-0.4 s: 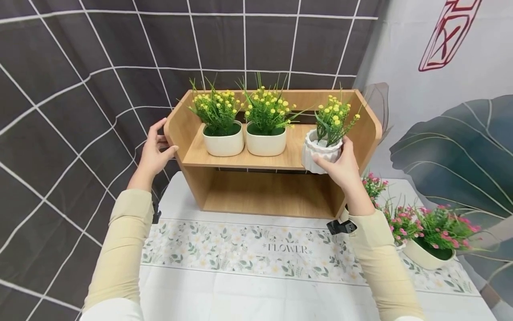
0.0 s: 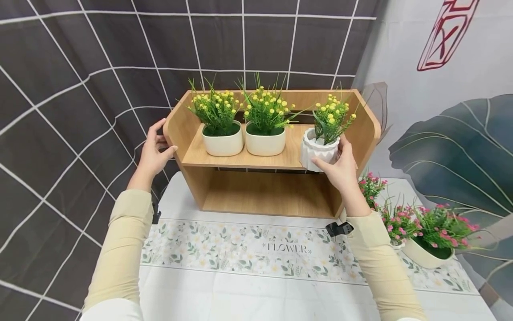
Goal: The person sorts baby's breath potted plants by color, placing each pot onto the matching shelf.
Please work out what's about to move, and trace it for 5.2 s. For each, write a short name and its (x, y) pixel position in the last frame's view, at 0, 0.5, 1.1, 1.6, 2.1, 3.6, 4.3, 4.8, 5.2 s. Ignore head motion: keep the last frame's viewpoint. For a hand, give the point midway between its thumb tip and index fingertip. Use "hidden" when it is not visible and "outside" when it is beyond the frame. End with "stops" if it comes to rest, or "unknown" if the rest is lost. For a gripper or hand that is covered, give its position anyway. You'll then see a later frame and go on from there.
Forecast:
yellow flowers in white ribbed pot: (324, 138) (318, 134) (315, 129) stops
right hand: (331, 146) (322, 143) (318, 139) (317, 138) (317, 153) (377, 231) (402, 255) (403, 244) (405, 241)

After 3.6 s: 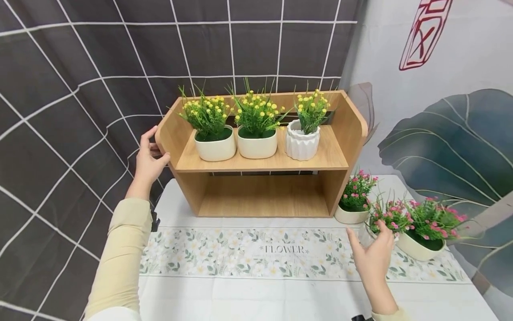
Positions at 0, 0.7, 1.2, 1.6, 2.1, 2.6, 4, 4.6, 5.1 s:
pink flowers in white ribbed pot: (385, 225) (385, 225) (384, 228) (384, 229) (384, 227) (384, 227) (358, 235) (335, 235) (316, 226)
right hand: (370, 227) (395, 248) (395, 238) (397, 235) (392, 234) (391, 233) (365, 241) (344, 242) (324, 234)

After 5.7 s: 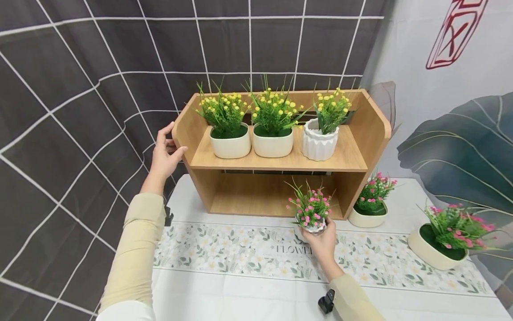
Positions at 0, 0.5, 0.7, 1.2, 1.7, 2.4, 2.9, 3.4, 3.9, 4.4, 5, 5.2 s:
pink flowers in white ribbed pot: (312, 215) (298, 207) (296, 205) (294, 203) (283, 201) (268, 198) (261, 197) (251, 196) (245, 194) (240, 192) stops
right hand: (317, 223) (304, 213) (302, 211) (299, 208) (296, 211) (281, 207) (274, 203) (268, 204) (261, 201) (256, 199) stops

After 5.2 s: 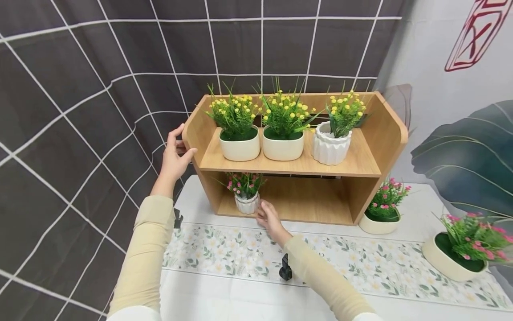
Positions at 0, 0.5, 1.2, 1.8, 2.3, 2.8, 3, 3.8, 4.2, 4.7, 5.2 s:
pink flowers in cream oval pot: (383, 208) (383, 208) (383, 208) (383, 208) (383, 208) (383, 208) (383, 208) (384, 213) (384, 215) (387, 222) (389, 230)
right hand: (264, 202) (276, 209) (307, 227) (346, 234) (390, 233) (403, 221) (400, 217) (396, 220) (397, 224) (400, 231) (403, 241)

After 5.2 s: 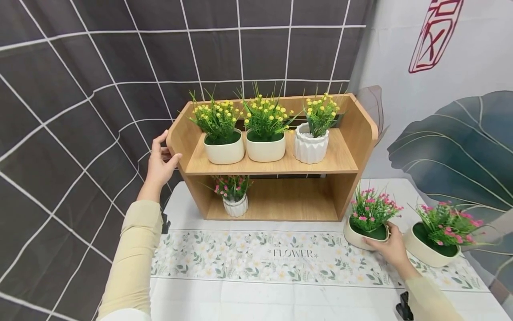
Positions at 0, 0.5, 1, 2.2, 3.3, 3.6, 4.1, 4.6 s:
pink flowers in cream oval pot: (369, 222) (369, 232) (362, 245) (316, 234) (286, 211) (283, 207) (278, 203) (272, 200)
right hand: (383, 232) (383, 243) (377, 256) (327, 245) (297, 218) (294, 215) (290, 212) (284, 208)

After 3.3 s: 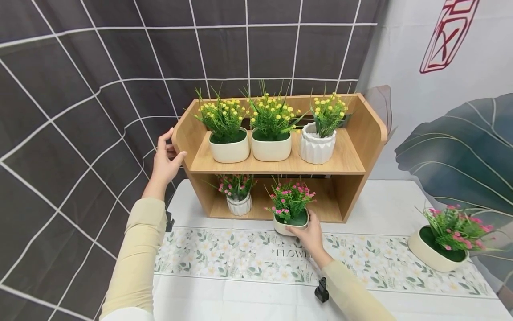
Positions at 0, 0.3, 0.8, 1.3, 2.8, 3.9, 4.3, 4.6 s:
pink flowers in cream oval pot: (291, 211) (288, 207) (282, 203) (277, 199) (272, 194) stops
right hand: (301, 219) (298, 215) (294, 212) (288, 208) (285, 203) (306, 209) (320, 215) (333, 218)

